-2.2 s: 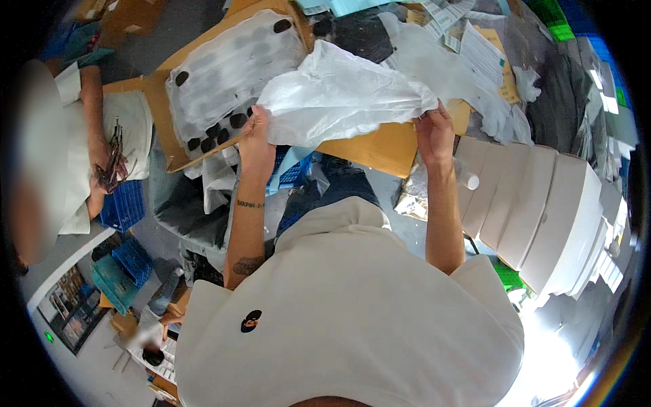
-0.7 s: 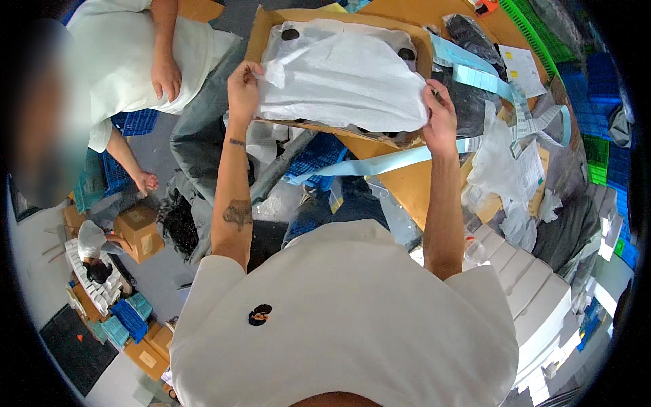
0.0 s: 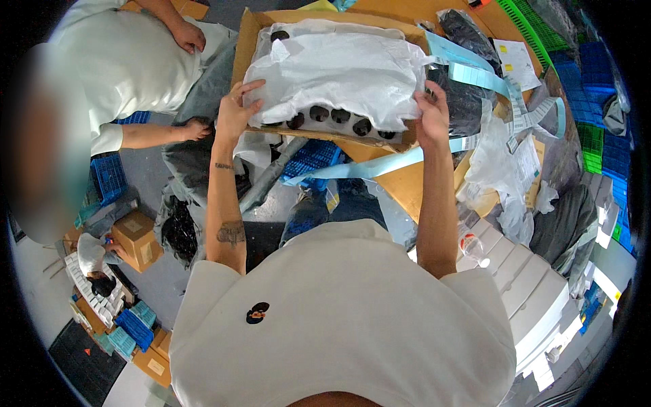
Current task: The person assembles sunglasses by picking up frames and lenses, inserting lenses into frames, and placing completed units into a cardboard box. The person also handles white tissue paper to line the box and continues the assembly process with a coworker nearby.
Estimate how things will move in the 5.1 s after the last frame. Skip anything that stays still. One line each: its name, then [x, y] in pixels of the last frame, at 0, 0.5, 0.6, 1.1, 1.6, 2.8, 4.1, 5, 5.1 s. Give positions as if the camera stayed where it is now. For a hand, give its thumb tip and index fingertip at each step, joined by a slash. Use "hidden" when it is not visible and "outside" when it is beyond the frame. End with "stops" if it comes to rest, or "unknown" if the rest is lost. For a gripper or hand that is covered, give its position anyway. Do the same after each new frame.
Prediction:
large white tissue sheet: [336, 76] [333, 93] [331, 90] [333, 93] [330, 96] [323, 86] stops
dark sunglasses frame: hidden hidden hidden hidden hidden [253, 123] [223, 218] [261, 175] [252, 184]
dark oval lens: hidden hidden hidden hidden hidden hidden [238, 228] [347, 148] [335, 108]
dark oval lens: hidden hidden hidden hidden hidden hidden [206, 207] [238, 169] [231, 177]
left hand: [270, 109]/[261, 79] [260, 116]/[251, 75] [258, 109]/[254, 74] [278, 112]/[301, 67] [262, 115]/[283, 69] [264, 251]/[262, 246] [202, 204]/[224, 199] [260, 173]/[278, 169] [252, 177]/[263, 171]
right hand: [415, 93]/[423, 82] [396, 137]/[404, 92] [398, 134]/[407, 87] [393, 125]/[382, 78] [396, 109]/[384, 86] [244, 138]/[241, 126] [243, 220]/[236, 207] [337, 156]/[330, 145] [325, 114]/[321, 110]

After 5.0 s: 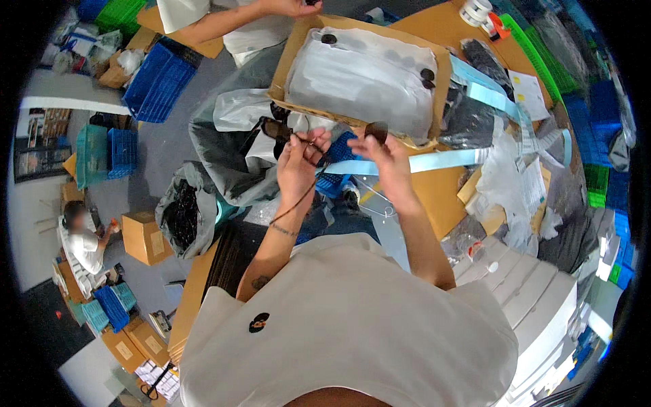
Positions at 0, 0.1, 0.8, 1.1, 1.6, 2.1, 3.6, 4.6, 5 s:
dark sunglasses frame: [295, 140] [282, 151] [281, 101] [289, 114] [341, 138] [310, 102] [431, 193] stops
crumpled white tissue piece: [241, 109] [241, 109] [241, 109] [241, 109] [241, 109] [241, 109] [241, 109] [329, 112] [306, 111]
dark oval lens: [376, 132] [369, 99] [315, 58] stops
dark oval lens: [275, 129] [265, 139] [277, 86] [299, 92] [343, 106] [390, 125] [421, 97] stops
left hand: [294, 138]/[311, 138] [285, 142]/[295, 141] [283, 95]/[288, 100] [287, 119]/[278, 124] [343, 157]/[348, 135] [319, 109]/[331, 108] [277, 154]/[275, 143] [263, 160]/[255, 138] [241, 157]/[240, 153]
right hand: [367, 136]/[361, 128] [360, 102]/[356, 100] [318, 52]/[325, 49] [317, 93]/[314, 75] [345, 156]/[340, 145] [382, 127]/[385, 114] [437, 198]/[444, 192] [337, 126]/[342, 108] [320, 122]/[324, 114]

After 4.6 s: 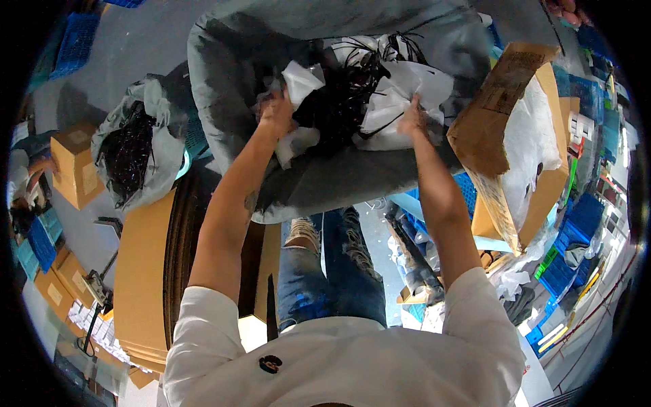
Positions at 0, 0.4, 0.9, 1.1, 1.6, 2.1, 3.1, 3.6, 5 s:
dark sunglasses frame: hidden hidden hidden hidden hidden hidden [410, 310] [494, 262] [401, 252]
crumpled white tissue piece: [297, 107] [291, 120] [341, 235] [528, 254] [516, 264] [513, 275] stops
crumpled white tissue piece: [405, 102] [404, 100] [376, 240] [535, 264] [522, 256] [515, 273] stops
dark oval lens: hidden hidden hidden hidden hidden hidden hidden [470, 260] [479, 130]
dark oval lens: hidden hidden hidden hidden hidden hidden hidden [502, 243] [390, 222]
left hand: [284, 122]/[283, 83] [270, 123]/[269, 115] [369, 252]/[375, 226] [401, 256]/[399, 243] [325, 161]/[323, 153] [346, 118]/[347, 109] [432, 302]/[413, 300] [491, 275]/[485, 254] [404, 254]/[404, 255]
right hand: [399, 117]/[412, 97] [412, 126]/[419, 116] [404, 275]/[420, 265] [518, 299]/[531, 296] [526, 284]/[525, 274] [392, 303]/[391, 293] [420, 301]/[441, 294] [483, 279]/[488, 262] [491, 150]/[494, 136]

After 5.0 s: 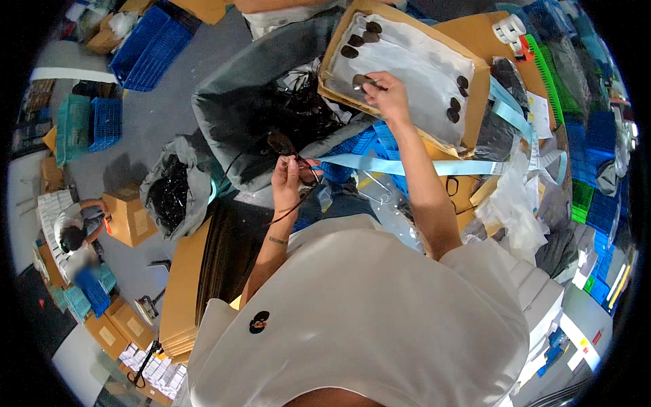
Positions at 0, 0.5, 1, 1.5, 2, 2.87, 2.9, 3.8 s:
dark sunglasses frame: [292, 158] [296, 154] [368, 158] [405, 162] [385, 94] [407, 208] [405, 213] [456, 199]
dark oval lens: [361, 81] [346, 65] stops
dark oval lens: [280, 142] [292, 138] [346, 131] [399, 126] [446, 125] [447, 132] stops
left hand: [292, 157]/[301, 163] [298, 158]/[304, 157] [375, 135]/[376, 144] [414, 171]/[415, 162] [402, 108]/[403, 98] [399, 217]/[417, 199] [401, 219]/[421, 203] [293, 130]/[294, 119]
right hand: [365, 86]/[366, 77] [351, 63]/[358, 59] [391, 168]/[386, 161] [405, 172]/[401, 163] [444, 128]/[444, 117] [428, 196]/[428, 188] [419, 213]/[419, 205] [459, 201]/[468, 196]

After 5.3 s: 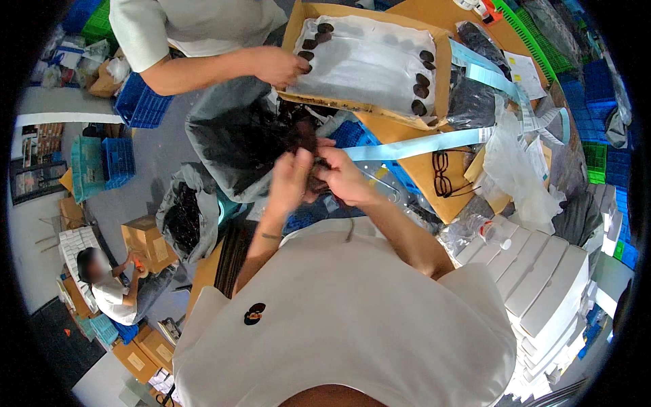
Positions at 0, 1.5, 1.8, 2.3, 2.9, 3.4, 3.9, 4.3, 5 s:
dark sunglasses frame: [309, 155] [294, 164] [323, 136] [364, 117] [303, 144] [398, 195] [448, 175] stops
dark oval lens: [317, 178] [334, 29] stops
dark oval lens: [303, 132] [293, 146] [325, 114] [368, 74] [404, 45] stops
left hand: [313, 150]/[320, 138] [290, 159]/[297, 163] [313, 124]/[316, 125] [362, 117]/[364, 106] [297, 136]/[310, 145] [383, 197]/[394, 186] [280, 143]/[276, 138] [301, 125]/[292, 120] [234, 144]/[232, 142]
right hand: [312, 170]/[302, 158] [334, 32]/[335, 28] [337, 144]/[329, 135] [361, 118]/[364, 104] [400, 52]/[404, 42] [403, 203]/[405, 189] [438, 177]/[445, 173] [453, 175]/[462, 169] [365, 179]/[366, 170]

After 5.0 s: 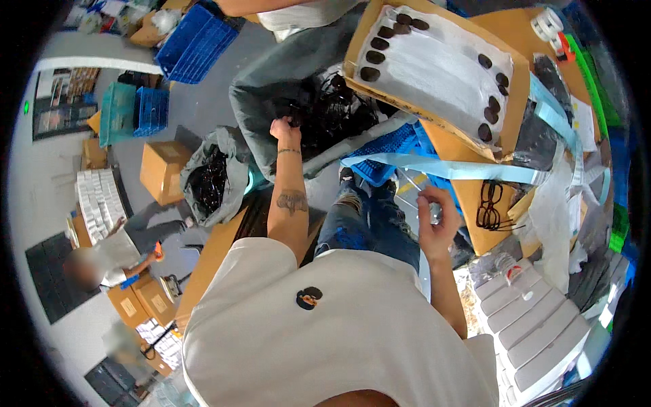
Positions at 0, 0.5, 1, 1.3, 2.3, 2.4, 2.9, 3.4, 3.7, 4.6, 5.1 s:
dark sunglasses frame: [290, 115] [258, 141] [279, 144] [359, 206] [389, 151] [390, 145] [344, 160] [341, 167] [345, 150] [333, 130] [328, 180]
dark oval lens: hidden hidden hidden hidden [403, 172] [409, 163] [430, 64] [401, 62] stops
dark oval lens: hidden hidden hidden hidden [380, 126] [373, 121] [335, 140] [339, 146] [387, 119] [487, 71] [484, 68]
left hand: [281, 117]/[278, 115] [243, 135]/[249, 132] [267, 140]/[269, 130] [342, 176]/[361, 176] [385, 148]/[386, 141] [382, 139]/[389, 137] [338, 155]/[348, 154] [335, 164]/[343, 166] [349, 150]/[344, 149] [331, 120]/[342, 127] [310, 165]/[336, 167]
right hand: [423, 199]/[427, 191] [400, 164]/[394, 161] [382, 170]/[376, 167] [377, 193]/[360, 186] [408, 186]/[394, 155] [416, 192]/[402, 151] [431, 67]/[433, 62] [405, 56]/[410, 49] [366, 154]/[357, 138] [483, 71]/[484, 69] [484, 76]/[487, 69]

